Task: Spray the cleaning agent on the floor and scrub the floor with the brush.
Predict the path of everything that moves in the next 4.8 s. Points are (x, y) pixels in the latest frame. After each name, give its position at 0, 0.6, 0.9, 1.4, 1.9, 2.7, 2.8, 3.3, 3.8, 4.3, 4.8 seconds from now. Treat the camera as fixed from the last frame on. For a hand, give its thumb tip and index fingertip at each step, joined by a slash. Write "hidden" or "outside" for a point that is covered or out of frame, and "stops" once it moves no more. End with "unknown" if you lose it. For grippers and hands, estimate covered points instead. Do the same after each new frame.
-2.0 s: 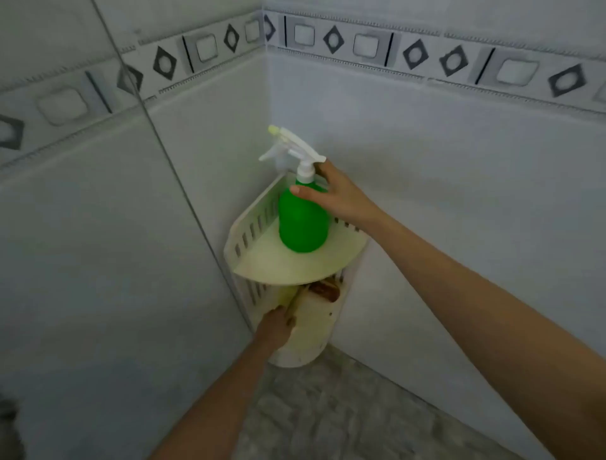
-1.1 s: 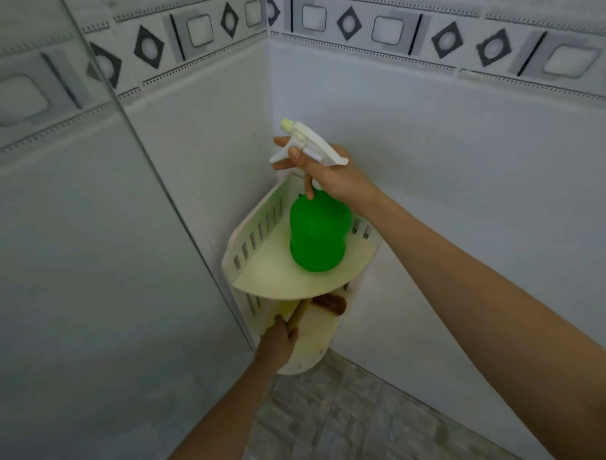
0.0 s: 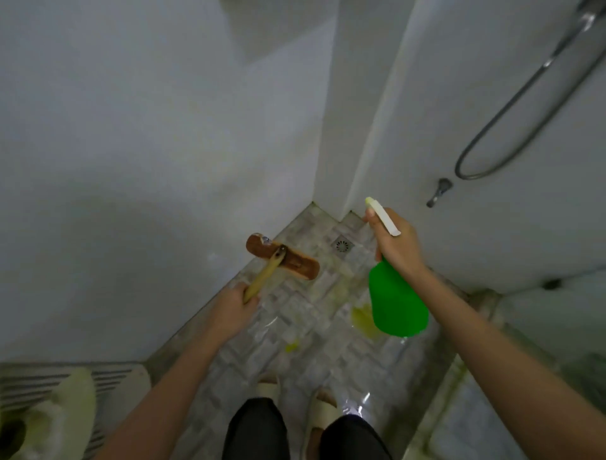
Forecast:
green spray bottle: (396, 289) (390, 353) (386, 372) (372, 385) (377, 384) (376, 380) (375, 377) (378, 371) (391, 372) (392, 371) (398, 378)
wooden-handled scrub brush: (278, 258) (329, 268) (338, 282) (337, 292) (340, 292) (339, 295) (337, 294) (346, 310) (357, 317) (373, 322) (384, 313)
left hand: (257, 295)/(253, 299) (312, 278)/(306, 278) (323, 289)/(318, 289) (320, 300)/(314, 300) (323, 300)/(318, 300) (323, 302)/(317, 303) (321, 302)/(315, 302) (332, 311)/(327, 308) (346, 330)/(342, 329) (361, 334)/(358, 332) (372, 322)/(368, 320)
right hand: (372, 208)/(372, 229) (383, 298)/(384, 313) (377, 320)/(381, 336) (364, 332)/(367, 348) (372, 331)/(374, 347) (368, 330)/(371, 342) (367, 328)/(370, 340) (379, 323)/(378, 336) (396, 323)/(394, 336) (403, 324)/(398, 337) (410, 330)/(406, 343)

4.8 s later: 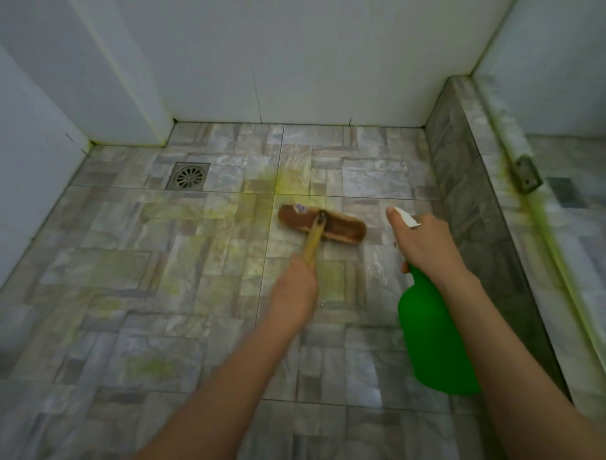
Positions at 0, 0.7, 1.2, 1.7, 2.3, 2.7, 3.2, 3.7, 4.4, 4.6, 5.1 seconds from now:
green spray bottle: (433, 324) (460, 342) (460, 341) (412, 267) (444, 239) (444, 246) (458, 251) (462, 257) (422, 258) (398, 255) (373, 251)
wooden-handled scrub brush: (319, 225) (304, 209) (320, 196) (322, 186) (364, 182) (383, 170) (405, 150) (398, 153) (329, 171) (300, 132) (268, 147)
left hand: (309, 259)/(302, 262) (301, 240)/(294, 245) (306, 217)/(302, 184) (295, 219)/(311, 180) (329, 216)/(349, 181) (351, 201)/(375, 166) (380, 178)/(398, 145) (370, 183)/(387, 149) (300, 204)/(317, 168) (287, 165)/(293, 133) (257, 179)/(257, 149)
right hand: (388, 205)/(397, 242) (425, 209)/(429, 244) (439, 202)/(437, 237) (390, 154)/(392, 189) (435, 132)/(435, 169) (446, 136)/(439, 175) (468, 134)/(459, 177) (461, 142)/(452, 185) (399, 144)/(398, 184) (374, 142)/(375, 182) (341, 143)/(347, 181)

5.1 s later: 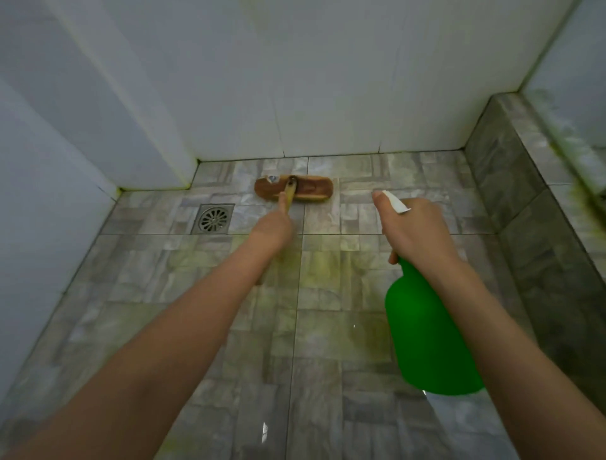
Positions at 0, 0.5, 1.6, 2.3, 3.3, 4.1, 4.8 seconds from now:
green spray bottle: (428, 321) (390, 326) (342, 329) (313, 247) (295, 248) (262, 267) (240, 277)
wooden-handled scrub brush: (292, 189) (258, 217) (219, 230) (225, 182) (208, 189) (153, 229) (135, 242)
left hand: (282, 224)/(280, 192) (250, 262)/(248, 223) (206, 273)/(204, 237) (204, 209)/(211, 181) (199, 218)/(196, 192) (148, 263)/(140, 233) (116, 271)/(115, 245)
right hand: (378, 190)/(388, 233) (333, 197)/(345, 238) (266, 201)/(289, 243) (244, 156)/(265, 183) (235, 152)/(253, 184) (177, 167)/(208, 198) (157, 187)/(187, 220)

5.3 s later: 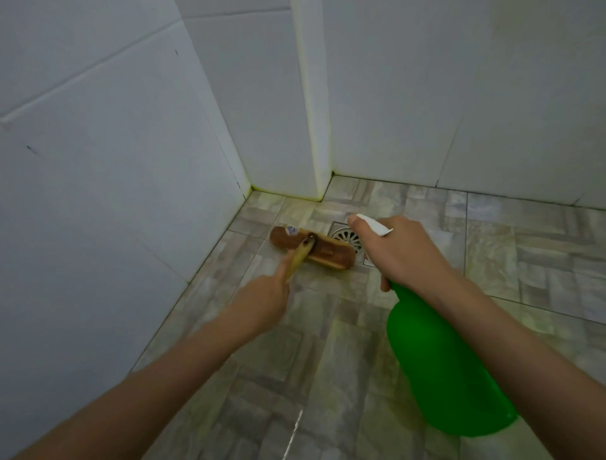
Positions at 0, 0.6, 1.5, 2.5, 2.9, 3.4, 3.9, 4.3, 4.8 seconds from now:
green spray bottle: (439, 353) (500, 348) (477, 351) (403, 386) outside outside outside outside outside
wooden-handled scrub brush: (309, 247) (323, 234) (304, 251) (191, 349) outside outside outside outside outside
left hand: (286, 281)/(288, 251) (307, 266)/(308, 234) (286, 289)/(283, 257) (170, 393)/(169, 356) outside outside outside outside outside
right hand: (352, 215)/(368, 258) (404, 202)/(418, 238) (375, 210)/(392, 239) (276, 266)/(302, 292) (190, 403)/(241, 417) outside outside outside outside

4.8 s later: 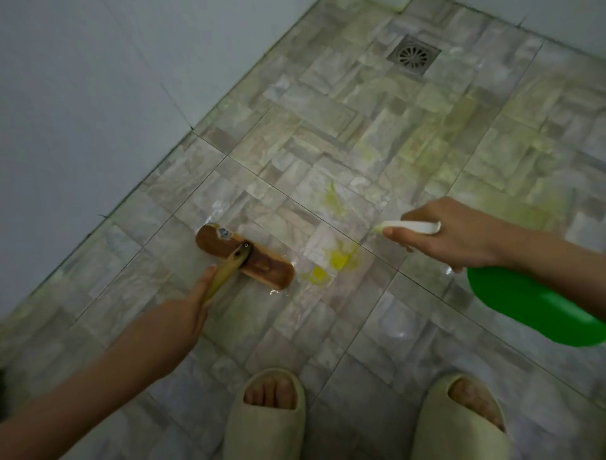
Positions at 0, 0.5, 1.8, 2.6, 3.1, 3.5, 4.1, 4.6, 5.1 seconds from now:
green spray bottle: (521, 296) (522, 307) (506, 299) (503, 278) (532, 269) (547, 248) (550, 221) (569, 201) (565, 194)
wooden-handled scrub brush: (241, 256) (242, 257) (314, 271) (323, 168) (337, 153) (367, 127) (372, 93) (393, 70) (409, 70)
left hand: (211, 297)/(210, 258) (209, 298)/(211, 257) (284, 314)/(292, 270) (303, 207)/(310, 172) (317, 189)/(322, 155) (343, 157)/(348, 126) (357, 117)/(358, 90) (373, 94)/(379, 66) (385, 98)/(390, 68)
right hand: (382, 226)/(414, 251) (382, 265)/(413, 278) (376, 230)/(404, 251) (385, 181)/(409, 210) (422, 159)/(441, 195) (444, 136)/(457, 172) (483, 96)/(482, 141) (509, 77)/(502, 126) (514, 75)/(511, 125)

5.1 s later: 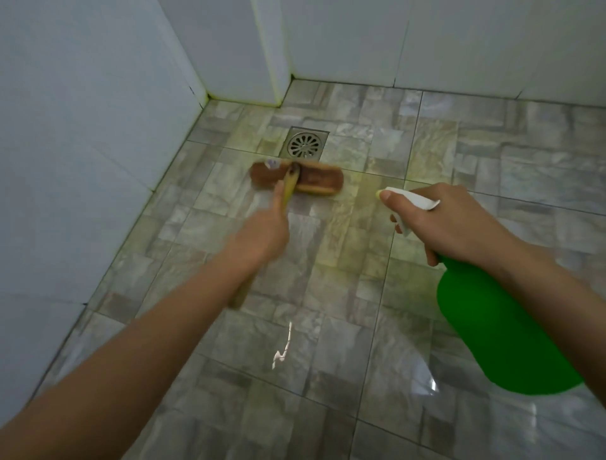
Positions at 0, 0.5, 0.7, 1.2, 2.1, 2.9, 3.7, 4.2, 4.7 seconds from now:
green spray bottle: (494, 318) (530, 333) (602, 371) (591, 390) (534, 318) (570, 323) outside outside outside
wooden-handled scrub brush: (294, 177) (293, 160) (325, 340) (370, 370) (371, 254) (330, 190) (430, 414) (473, 350) (471, 260)
left hand: (279, 213)/(275, 180) (291, 189)/(281, 161) (311, 395)/(327, 340) (351, 432)/(367, 371) (362, 316)/(365, 258) (325, 240)/(321, 192) outside/(424, 429) (428, 394)/(476, 360) (437, 301)/(460, 254)
right hand: (382, 190)/(408, 228) (410, 180)/(422, 229) (448, 192)/(458, 241) (428, 218)/(438, 264) (424, 176)/(431, 225) (460, 169)/(460, 219) outside outside outside

